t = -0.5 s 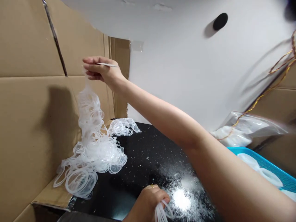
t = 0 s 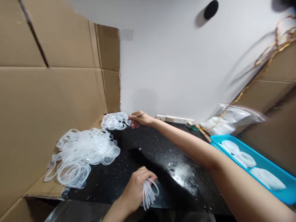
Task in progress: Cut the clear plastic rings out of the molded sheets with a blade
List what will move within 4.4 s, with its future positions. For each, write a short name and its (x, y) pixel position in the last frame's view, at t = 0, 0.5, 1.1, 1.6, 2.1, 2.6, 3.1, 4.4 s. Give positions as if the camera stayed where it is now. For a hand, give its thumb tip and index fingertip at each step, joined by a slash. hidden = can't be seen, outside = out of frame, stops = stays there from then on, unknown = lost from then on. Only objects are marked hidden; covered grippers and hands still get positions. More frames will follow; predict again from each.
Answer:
slim white blade: (138, 115) (199, 154) stops
bunch of clear plastic rings: (149, 193) (170, 163) (171, 152) (167, 149) (161, 144) stops
left hand: (155, 178)/(158, 182) (172, 158)/(174, 158) (176, 151)/(172, 141) (171, 147)/(168, 142) (164, 140)/(160, 137) stops
right hand: (127, 116)/(128, 122) (198, 145)/(193, 144) (175, 148)/(172, 147) (173, 144)/(171, 145) (178, 146)/(177, 146) (181, 143)/(181, 145) (185, 144)/(184, 143) (174, 151)/(173, 149)

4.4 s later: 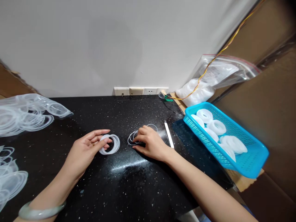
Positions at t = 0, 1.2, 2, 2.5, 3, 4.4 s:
bunch of clear plastic rings: (110, 144) (109, 143) (101, 143) stops
left hand: (112, 139)/(109, 131) (104, 136)/(106, 131) (101, 135)/(102, 130) (101, 136)/(103, 130) (103, 135)/(103, 129) (104, 134)/(103, 129)
right hand: (134, 147)/(134, 143) (121, 131)/(120, 130) (133, 120)/(133, 118) (134, 117)/(133, 115) (141, 114)/(138, 113) (149, 111)/(147, 110)

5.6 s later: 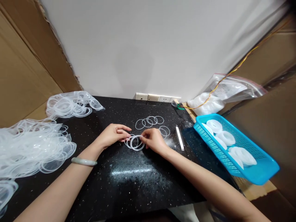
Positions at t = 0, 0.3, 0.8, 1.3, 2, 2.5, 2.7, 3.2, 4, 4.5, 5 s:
bunch of clear plastic rings: (136, 142) (138, 145) (139, 145) (146, 148) (148, 148) (158, 152) (160, 154) (162, 155) (166, 153) (171, 153) (174, 154)
left hand: (132, 136)/(131, 131) (130, 135)/(130, 130) (132, 140)/(134, 135) (132, 136)/(133, 133) (131, 133)/(132, 131) (141, 142)/(140, 142) (140, 141)/(140, 143) (142, 139)/(139, 140) (135, 143)/(134, 143) (140, 138)/(138, 139) (136, 138)/(132, 139)
right hand: (140, 138)/(140, 140) (144, 142)/(144, 145) (146, 141)/(145, 143) (153, 146)/(152, 148) (156, 147)/(153, 149) (166, 153)/(165, 156) (168, 155)/(166, 156) (169, 152)/(168, 155) (175, 152)/(173, 154) (179, 151)/(176, 152) (181, 153)/(180, 156)

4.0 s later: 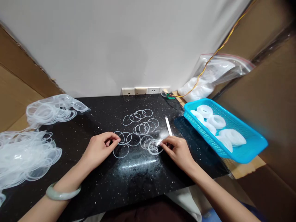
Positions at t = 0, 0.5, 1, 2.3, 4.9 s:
bunch of clear plastic rings: (154, 146) (159, 145) (161, 146) (165, 147) (166, 148)
left hand: (119, 141)/(120, 141) (123, 136)/(122, 136) (119, 136)/(117, 137) (128, 137)/(124, 137) (115, 130)/(114, 128)
right hand: (162, 143)/(161, 146) (166, 142)/(164, 143) (168, 144)/(168, 147) (178, 149)/(178, 153) (176, 149)/(178, 150)

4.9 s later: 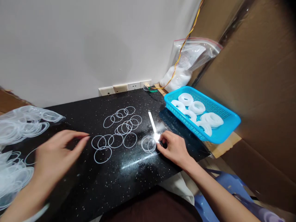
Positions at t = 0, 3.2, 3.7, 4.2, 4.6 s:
single clear plastic ring: hidden (36, 162) (29, 163) stops
left hand: (88, 138)/(88, 135) (47, 153)/(49, 148) (110, 160)/(104, 161) (110, 158)/(108, 161) (104, 162)/(103, 160)
right hand: (159, 143)/(161, 143) (152, 142)/(152, 139) (156, 138)/(156, 140) (155, 134)/(152, 133) (159, 133)/(157, 135)

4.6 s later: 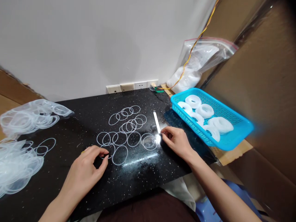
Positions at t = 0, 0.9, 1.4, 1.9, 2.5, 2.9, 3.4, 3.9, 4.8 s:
slim white blade: (157, 123) (152, 122) (163, 121) (162, 119) stops
bunch of clear plastic rings: (149, 142) (149, 142) (149, 142) (149, 142) (149, 143) (142, 142) (139, 142) (140, 139) (139, 125)
small bunch of clear plastic rings: hidden hidden hidden hidden (114, 154) (109, 157) (101, 146) (101, 145) (112, 141)
left hand: (108, 158)/(107, 156) (103, 158)/(103, 160) (102, 161)/(102, 160) (100, 159)/(101, 161) (111, 158)/(109, 156) (98, 162)/(100, 162) (100, 138)/(103, 137) (99, 137)/(100, 137) (113, 137)/(114, 137)
right hand: (164, 134)/(161, 135) (161, 129)/(163, 129) (166, 129)/(169, 129) (156, 133)/(158, 134) (155, 135)/(154, 136) (144, 136)/(142, 137) (141, 134)/(141, 135) (145, 134)/(144, 133) (136, 120)/(135, 121)

